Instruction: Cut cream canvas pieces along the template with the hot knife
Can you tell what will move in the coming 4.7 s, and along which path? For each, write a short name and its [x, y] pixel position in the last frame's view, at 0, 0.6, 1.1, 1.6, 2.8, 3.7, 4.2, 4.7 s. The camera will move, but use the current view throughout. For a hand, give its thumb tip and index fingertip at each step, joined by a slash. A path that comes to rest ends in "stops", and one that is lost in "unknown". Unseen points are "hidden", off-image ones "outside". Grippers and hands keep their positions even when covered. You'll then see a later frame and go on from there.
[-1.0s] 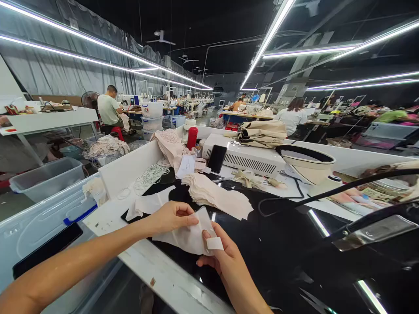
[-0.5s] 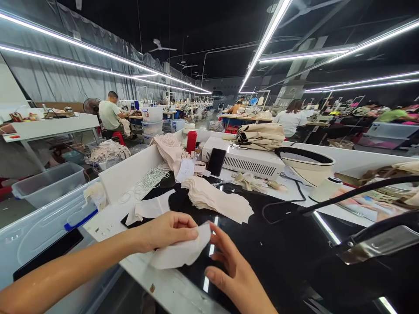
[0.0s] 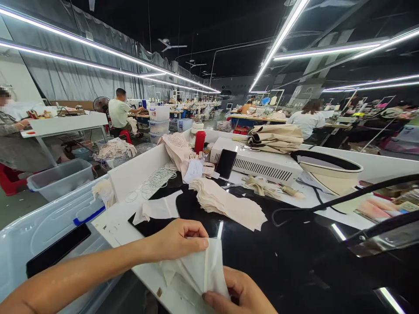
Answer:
cream fabric piece with seam: [198, 269] [216, 256] [217, 255] [219, 257] [216, 254] [213, 252] stops
black corded hot knife: [380, 246] [380, 246] [380, 246] outside [358, 261] [347, 259] [319, 250] [305, 246]
left hand: [209, 243]/[203, 247] outside/[227, 283] outside/[227, 288] [229, 311]/[227, 291] [244, 307]/[241, 312] [241, 292]/[246, 308] [236, 313]/[242, 305] outside/[239, 299]
right hand: [201, 290]/[207, 301] [257, 248]/[235, 231] [264, 275]/[235, 251] [336, 242]/[410, 228] [317, 282]/[336, 247] [308, 285]/[330, 248] [308, 284]/[328, 249] [305, 280]/[326, 248]

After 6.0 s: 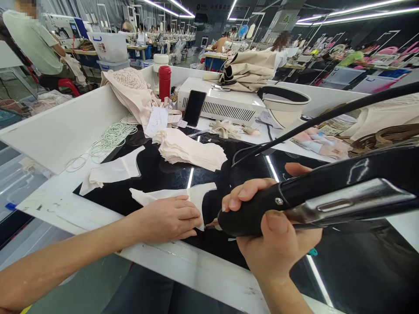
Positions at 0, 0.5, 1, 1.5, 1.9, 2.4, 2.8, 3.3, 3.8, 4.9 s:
cream fabric piece with seam: [178, 195] [179, 196] [179, 195] [180, 194] [177, 215] [167, 219] [167, 219] [167, 220] [167, 220] [173, 225]
black corded hot knife: [324, 195] [323, 194] [324, 195] [339, 198] [378, 181] [337, 175] [330, 173] [343, 179] [323, 171] [341, 185]
left hand: [197, 232]/[201, 224] [199, 232]/[202, 224] [200, 232]/[202, 224] [196, 229]/[203, 220] [191, 246]/[196, 242] [206, 220]/[212, 214] [209, 221]/[212, 215] [208, 221]/[212, 215] [207, 220]/[212, 214] [188, 211]/[200, 216]
right hand: [261, 200]/[286, 166] [259, 201]/[284, 167] [260, 202]/[287, 165] [271, 207]/[298, 167] [302, 179]/[316, 167] [274, 177]/[296, 175] [266, 174]/[287, 168] [272, 178]/[298, 171] [264, 173]/[285, 167] [274, 185]/[304, 167]

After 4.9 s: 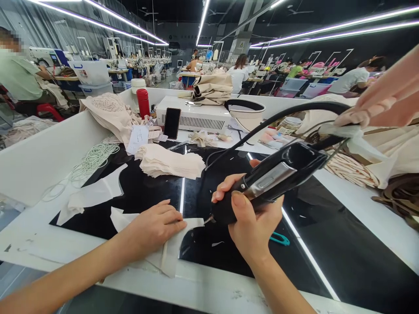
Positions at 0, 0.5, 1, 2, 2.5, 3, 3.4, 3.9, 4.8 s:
cream fabric piece with seam: [159, 241] [162, 242] [163, 242] [162, 243] [161, 244] [160, 241] [158, 222] stops
black corded hot knife: [272, 181] [262, 169] [251, 169] [260, 180] [270, 180] [274, 183] [285, 199] [289, 210] [286, 212]
left hand: [173, 223]/[185, 226] [180, 225]/[187, 227] [181, 226]/[188, 227] [179, 226]/[188, 225] [179, 226]/[188, 226] [176, 231]/[181, 234] [166, 226]/[184, 230] [170, 228]/[185, 231] [189, 263]/[193, 236]
right hand: [229, 187]/[249, 169] [223, 177]/[243, 156] [216, 177]/[236, 159] [220, 188]/[241, 163] [232, 186]/[254, 165] [227, 189]/[252, 168] [233, 201]/[262, 178] [229, 213]/[259, 186] [228, 217]/[255, 188]

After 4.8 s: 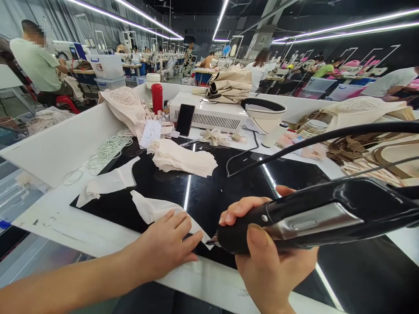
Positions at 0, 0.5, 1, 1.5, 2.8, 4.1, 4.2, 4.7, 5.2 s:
cream fabric piece with seam: [167, 215] [168, 213] [168, 213] [168, 212] [168, 211] [172, 223] [172, 223] [168, 220] [168, 217]
black corded hot knife: [314, 216] [285, 187] [279, 184] [263, 175] [246, 165] [312, 207] [306, 205] [304, 205] [308, 208]
left hand: [195, 258]/[201, 233] [196, 258]/[202, 233] [195, 259]/[202, 234] [196, 259]/[201, 234] [195, 252]/[201, 234] [178, 218]/[174, 217] [177, 217]/[174, 219] [200, 249]/[200, 253] [195, 240]/[199, 239]
right hand: [247, 216]/[278, 189] [236, 191]/[261, 168] [232, 187]/[256, 167] [223, 180]/[246, 166] [210, 172]/[227, 167] [254, 210]/[276, 183] [251, 210]/[273, 183] [247, 211]/[270, 183] [249, 213]/[270, 183]

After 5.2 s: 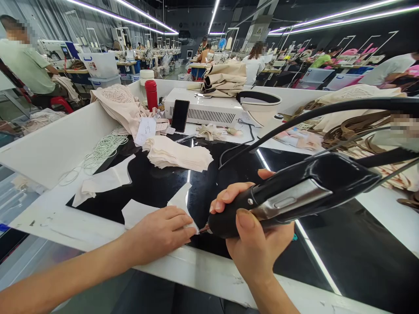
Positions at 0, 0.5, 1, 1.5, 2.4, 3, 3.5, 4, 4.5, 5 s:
cream fabric piece with seam: [165, 213] [164, 212] [163, 214] [165, 215] [174, 237] [174, 236] [177, 234] [178, 229] stops
black corded hot knife: [293, 194] [297, 189] [274, 179] [271, 170] [271, 179] [272, 182] [270, 179] [256, 172] [250, 164] [242, 160]
left hand: [191, 234]/[196, 232] [186, 233]/[196, 231] [188, 234]/[197, 231] [186, 237]/[197, 232] [179, 213]/[190, 214] [178, 224]/[187, 215] [180, 243]/[192, 226] [183, 242]/[194, 225] stops
right hand: [237, 202]/[259, 173] [239, 192]/[265, 167] [231, 184]/[253, 162] [226, 175]/[251, 156] [222, 188]/[246, 163] [221, 193]/[246, 167] [222, 187]/[246, 164] [214, 175]/[239, 156] [211, 168]/[235, 151] [207, 166]/[228, 151]

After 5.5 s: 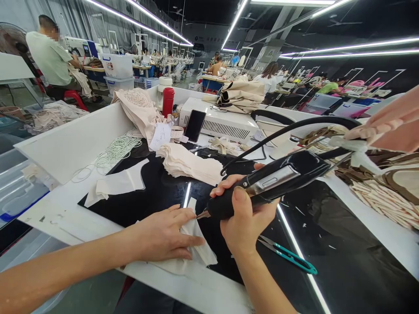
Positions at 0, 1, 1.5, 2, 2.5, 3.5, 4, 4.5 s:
cream fabric piece with seam: [186, 243] [186, 246] [184, 250] [198, 225] [196, 209] [196, 163] stops
black corded hot knife: [270, 181] [266, 177] [367, 193] stops
cream fabric piece: [118, 182] [118, 182] [118, 182] [118, 182] [118, 182] [118, 182] [117, 184] [132, 209]
left hand: [191, 258]/[203, 241] [191, 253]/[202, 233] [193, 228]/[192, 227] [199, 193]/[201, 192] [195, 202]/[185, 196] [168, 151]/[172, 153] [139, 170]/[128, 171] [160, 175]/[151, 177]
right hand: [231, 182]/[253, 169] [230, 176]/[249, 171] [301, 196]/[352, 186] [192, 213]/[190, 210] [189, 192]/[191, 202] [216, 175]/[200, 170] [198, 191]/[185, 189] [167, 201]/[164, 201]

